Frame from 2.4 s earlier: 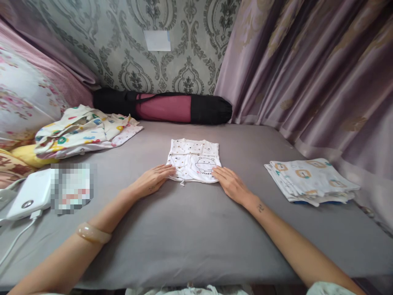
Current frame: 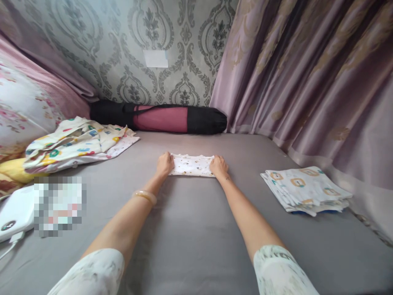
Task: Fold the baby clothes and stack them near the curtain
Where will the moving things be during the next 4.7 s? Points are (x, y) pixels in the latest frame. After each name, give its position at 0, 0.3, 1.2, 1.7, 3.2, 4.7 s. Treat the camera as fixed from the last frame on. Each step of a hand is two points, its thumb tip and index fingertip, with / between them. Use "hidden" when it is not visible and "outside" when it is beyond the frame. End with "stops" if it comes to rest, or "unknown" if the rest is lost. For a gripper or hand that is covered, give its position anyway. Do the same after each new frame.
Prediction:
left hand: (171, 156)/(172, 158) (171, 155)/(171, 158) (170, 151)/(165, 153) (190, 164)/(190, 158) (183, 164)/(178, 157) (183, 164)/(182, 159)
right hand: (215, 160)/(214, 160) (215, 159)/(214, 160) (216, 152)/(217, 157) (192, 164)/(190, 157) (200, 165)/(204, 157) (202, 162)/(206, 155)

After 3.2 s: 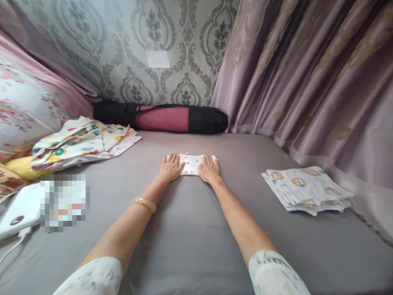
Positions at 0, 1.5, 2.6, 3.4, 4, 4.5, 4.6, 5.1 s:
left hand: (184, 163)/(179, 156) (184, 163)/(183, 158) (173, 164)/(173, 160) (170, 163)/(172, 159) (169, 162)/(169, 157) (161, 157)/(160, 152) (161, 153)/(157, 151) (159, 154)/(156, 150)
right hand: (201, 164)/(204, 157) (203, 161)/(207, 155) (196, 164)/(198, 158) (186, 165)/(186, 157) (174, 161)/(177, 155) (168, 160)/(173, 153) (165, 163)/(170, 154) (163, 164)/(168, 154)

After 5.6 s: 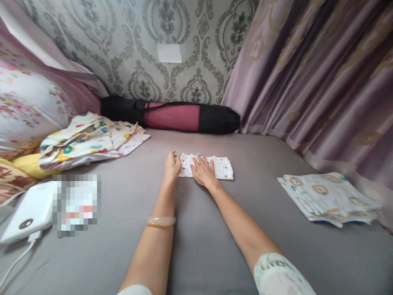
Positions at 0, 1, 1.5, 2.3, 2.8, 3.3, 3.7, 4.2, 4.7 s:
white dotted baby shirt: (206, 166) (204, 166) (204, 167) (202, 167) (205, 164) (210, 149) (207, 161) (207, 168) (205, 167)
left hand: (177, 156)/(175, 151) (195, 164)/(193, 159) (195, 163)/(189, 157) (186, 159)/(186, 156) (189, 153)/(189, 151) (189, 138)/(189, 137) (182, 161)/(189, 161) (180, 173)/(189, 173) (199, 163)/(200, 156)
right hand: (191, 165)/(193, 159) (208, 163)/(211, 156) (214, 163)/(219, 158) (224, 161)/(220, 159) (227, 158)/(223, 156) (237, 147)/(231, 143) (233, 162)/(224, 161) (234, 172)/(224, 170) (203, 162)/(201, 153)

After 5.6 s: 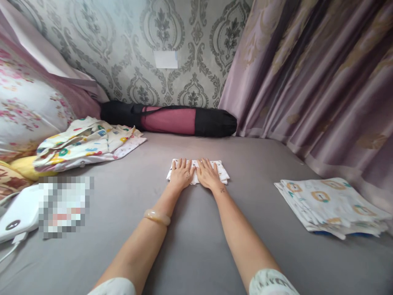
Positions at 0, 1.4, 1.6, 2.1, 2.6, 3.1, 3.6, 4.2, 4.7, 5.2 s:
left hand: (194, 169)/(190, 160) (183, 165)/(178, 158) (183, 166)/(178, 160) (171, 157)/(172, 154) (168, 156)/(171, 154) (164, 155)/(169, 155) (162, 154)/(167, 154) (161, 154)/(164, 153) (158, 153)/(162, 152) (166, 152)/(169, 153)
right hand: (198, 168)/(198, 161) (211, 164)/(217, 159) (212, 166)/(218, 160) (206, 168)/(209, 162) (195, 167)/(197, 161) (186, 167)/(189, 160) (179, 167)/(183, 161) (171, 167)/(175, 160) (164, 169)/(170, 160) (181, 167)/(184, 161)

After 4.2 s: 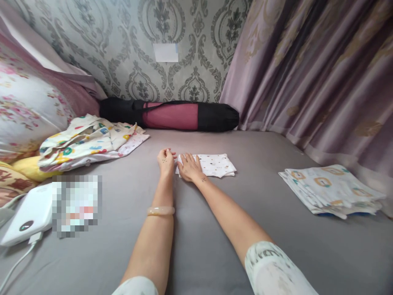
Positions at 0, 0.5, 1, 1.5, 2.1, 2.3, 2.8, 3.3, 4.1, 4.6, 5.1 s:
white dotted baby shirt: (206, 165) (206, 165) (206, 166) (206, 166) (205, 166) (206, 166) (206, 165) (204, 166) (205, 165) (240, 164) (296, 165)
left hand: (168, 150)/(171, 149) (165, 148)/(169, 148) (174, 148)/(177, 148) (189, 154)/(192, 151) (202, 162)/(201, 157) (203, 163)/(199, 156) (202, 162)/(199, 157) (178, 161)/(175, 167) (190, 157)/(182, 158) (229, 155)/(222, 156) (289, 166)/(278, 169)
right hand: (179, 162)/(182, 155) (173, 164)/(177, 156) (190, 162)/(191, 156) (199, 160)/(202, 154) (209, 161)/(211, 155) (209, 161)/(210, 155) (212, 160)/(211, 155) (227, 160)/(229, 164) unknown

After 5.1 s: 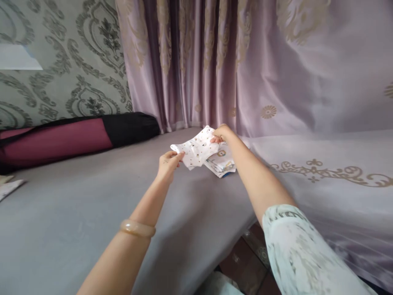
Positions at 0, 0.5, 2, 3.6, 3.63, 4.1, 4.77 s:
white dotted baby shirt: (196, 148) (224, 147) (223, 153) hidden hidden (200, 158) (200, 158)
left hand: (185, 152)/(181, 157) (214, 149)/(210, 155) (216, 157)/(216, 160) (84, 190)/(86, 190) (84, 190)/(87, 190) (83, 190)/(87, 188) outside
right hand: (209, 134)/(212, 135) (234, 135)/(234, 136) (232, 143)/(233, 145) (190, 154)/(188, 144) (186, 157)/(184, 148) (116, 192)/(114, 187) (110, 197)/(113, 188)

